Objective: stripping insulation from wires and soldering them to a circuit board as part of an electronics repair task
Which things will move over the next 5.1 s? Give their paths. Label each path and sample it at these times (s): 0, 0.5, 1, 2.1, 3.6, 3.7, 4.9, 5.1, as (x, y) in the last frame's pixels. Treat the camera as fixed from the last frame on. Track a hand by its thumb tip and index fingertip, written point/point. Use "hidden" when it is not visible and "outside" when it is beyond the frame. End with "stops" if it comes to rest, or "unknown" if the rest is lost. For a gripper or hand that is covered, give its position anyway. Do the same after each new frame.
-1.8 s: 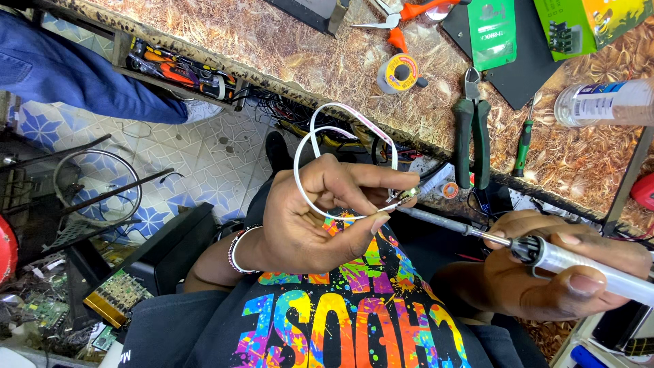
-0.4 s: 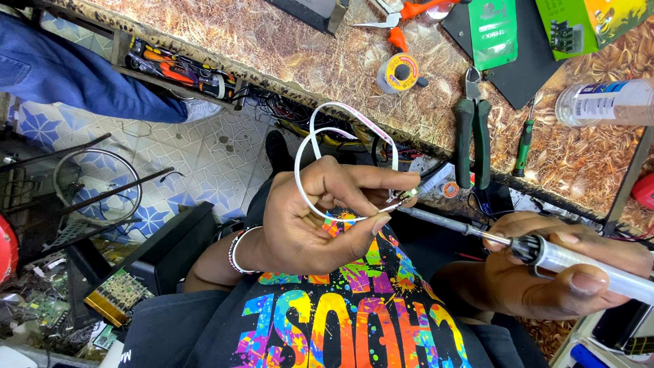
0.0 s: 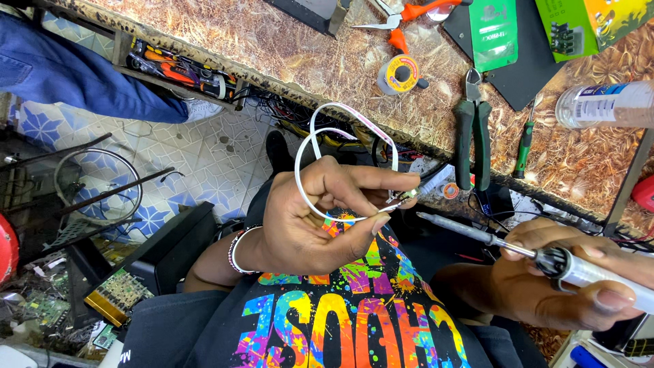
soldering iron with white handle: (550, 262) (552, 261) (552, 259) (581, 245) (507, 193) (509, 191) (512, 284) (508, 281)
small circuit board with white ribbon cable: (396, 197) (396, 198) (397, 199) (394, 206) (404, 214) (405, 214) (398, 209) (398, 210)
left hand: (380, 222)/(366, 210) (380, 222)/(366, 210) (379, 225)/(366, 211) (367, 217)/(358, 201) (387, 222)/(382, 210) (387, 226)/(383, 213) (388, 225)/(378, 213) (387, 227)/(377, 214)
right hand: (613, 301)/(559, 257) (614, 298)/(561, 259) (616, 296)/(560, 259) (622, 312)/(617, 269) (408, 231)/(457, 261) (412, 227)/(460, 260) (578, 327)/(566, 294) (570, 322)/(558, 292)

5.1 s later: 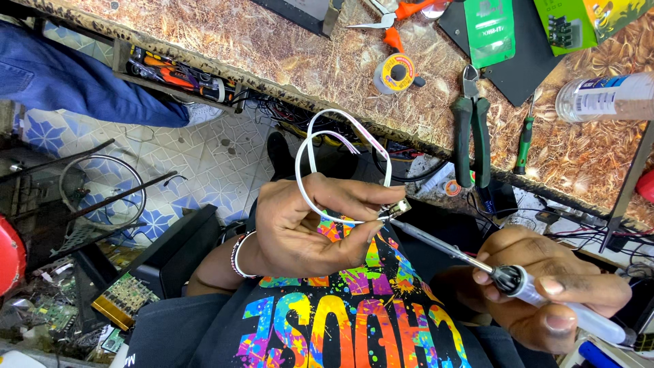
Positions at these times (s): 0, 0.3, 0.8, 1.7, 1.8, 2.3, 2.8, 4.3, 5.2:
soldering iron with white handle: (506, 278) (504, 282) (496, 286) (494, 283) (494, 284) (494, 284) (494, 287) (492, 290) (560, 283)
right hand: (568, 318)/(556, 288) (554, 323)/(550, 299) (543, 327)/(534, 312) (537, 325)/(528, 309) (537, 326)/(528, 310) (539, 328)/(530, 308) (541, 330)/(534, 313) (538, 330)/(529, 315) (601, 333)/(578, 308)

